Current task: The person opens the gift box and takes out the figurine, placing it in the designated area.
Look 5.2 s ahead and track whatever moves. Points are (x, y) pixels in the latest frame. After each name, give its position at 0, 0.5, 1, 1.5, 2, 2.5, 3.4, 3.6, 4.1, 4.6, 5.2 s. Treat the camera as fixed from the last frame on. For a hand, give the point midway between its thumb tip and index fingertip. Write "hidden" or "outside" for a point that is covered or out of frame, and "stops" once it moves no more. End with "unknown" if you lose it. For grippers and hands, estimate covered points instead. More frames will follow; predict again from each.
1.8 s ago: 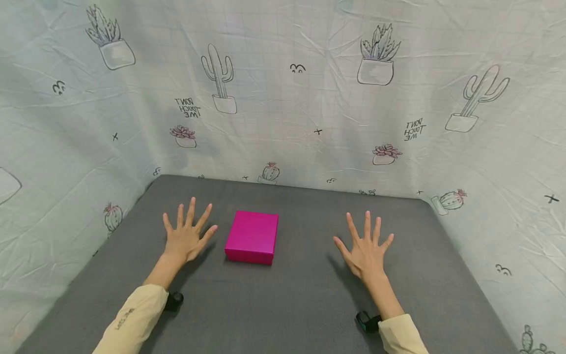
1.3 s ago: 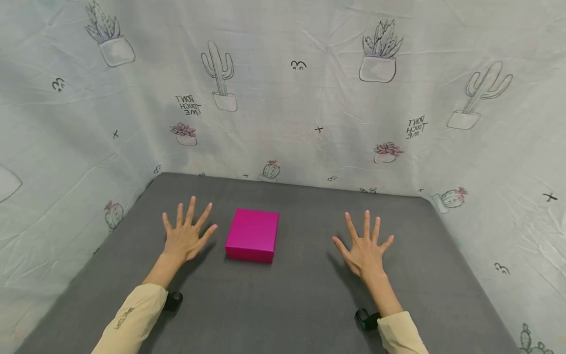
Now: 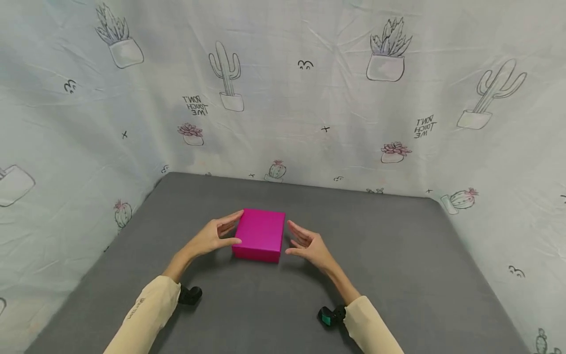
magenta gift box lid: (259, 232) (260, 232) (258, 231) (260, 230) (259, 229) (258, 222) (223, 212) (212, 213) (196, 210) (192, 206) (196, 210)
left hand: (236, 227) (237, 233) (238, 232) (238, 230) (238, 229) (236, 222) (199, 214) (188, 216) (173, 215) (166, 213) (167, 214)
right hand: (285, 238) (278, 240) (278, 240) (279, 239) (278, 237) (279, 231) (243, 217) (232, 218) (215, 213) (210, 200) (223, 203)

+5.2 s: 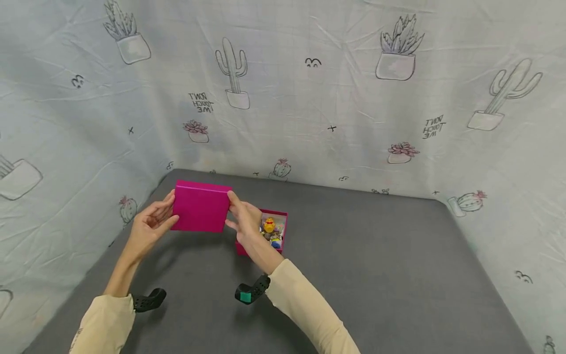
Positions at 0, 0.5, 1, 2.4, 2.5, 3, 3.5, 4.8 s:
magenta gift box lid: (201, 207) (197, 209) (191, 211) (185, 220) (185, 221) (187, 225) stops
left hand: (172, 211) (164, 207) (159, 208) (149, 236) (149, 237) (149, 243) (150, 247) (216, 225)
right hand: (227, 201) (218, 202) (210, 211) (199, 235) (199, 236) (200, 240) (200, 244) (268, 209)

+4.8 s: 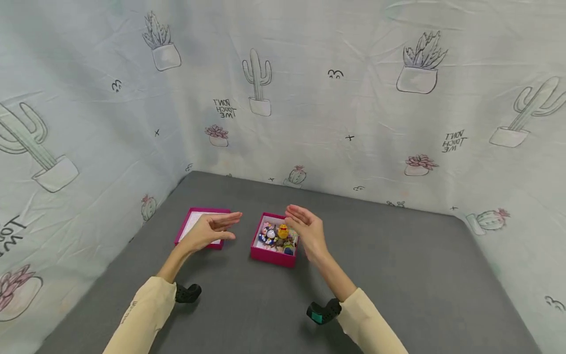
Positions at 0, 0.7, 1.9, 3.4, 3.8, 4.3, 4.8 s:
yellow Winnie the Pooh figurine: (283, 231) (283, 231) (284, 232) (294, 215) (302, 218) (315, 222) (326, 229)
left hand: (232, 227) (252, 236) stops
right hand: (284, 214) (299, 230) (275, 233) (289, 218) (296, 220) (309, 225) (322, 234)

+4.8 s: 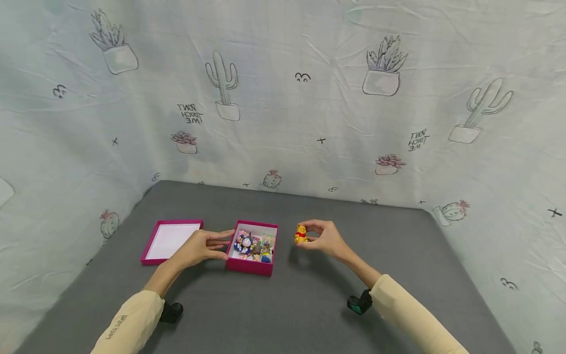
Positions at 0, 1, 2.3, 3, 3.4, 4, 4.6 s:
yellow Winnie the Pooh figurine: (301, 234) (301, 247) stops
right hand: (297, 239) (297, 249) (299, 245) (291, 220) (269, 227) (250, 238) (240, 245)

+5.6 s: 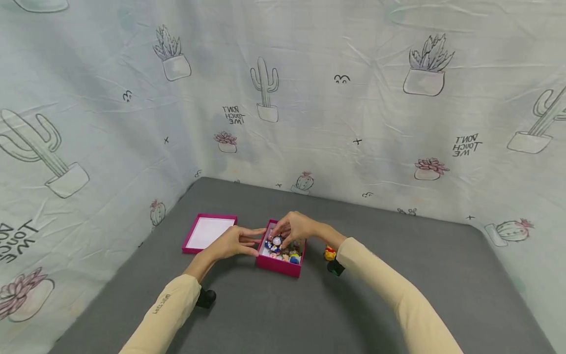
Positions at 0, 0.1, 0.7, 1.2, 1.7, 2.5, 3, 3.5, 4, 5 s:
white and dark purple figurine: (276, 243) (276, 243) (276, 242) (277, 242) (277, 241) (278, 242) (281, 239) (286, 235) (299, 232) (326, 231)
right hand: (273, 244) (272, 245) (272, 243) (271, 246) (271, 242) (272, 247) (275, 242) (281, 239) (293, 236) (321, 233)

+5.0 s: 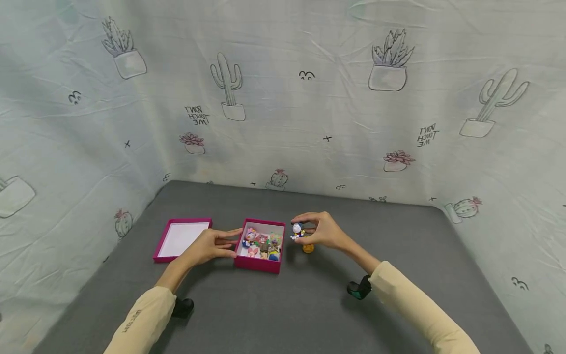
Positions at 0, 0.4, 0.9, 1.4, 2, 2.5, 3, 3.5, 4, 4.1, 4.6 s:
white and dark purple figurine: (297, 231) (310, 234) (323, 238) (334, 239) (344, 241) (335, 245) stops
right hand: (292, 234) (304, 236) (317, 241) (330, 242) (339, 243) (331, 248) stops

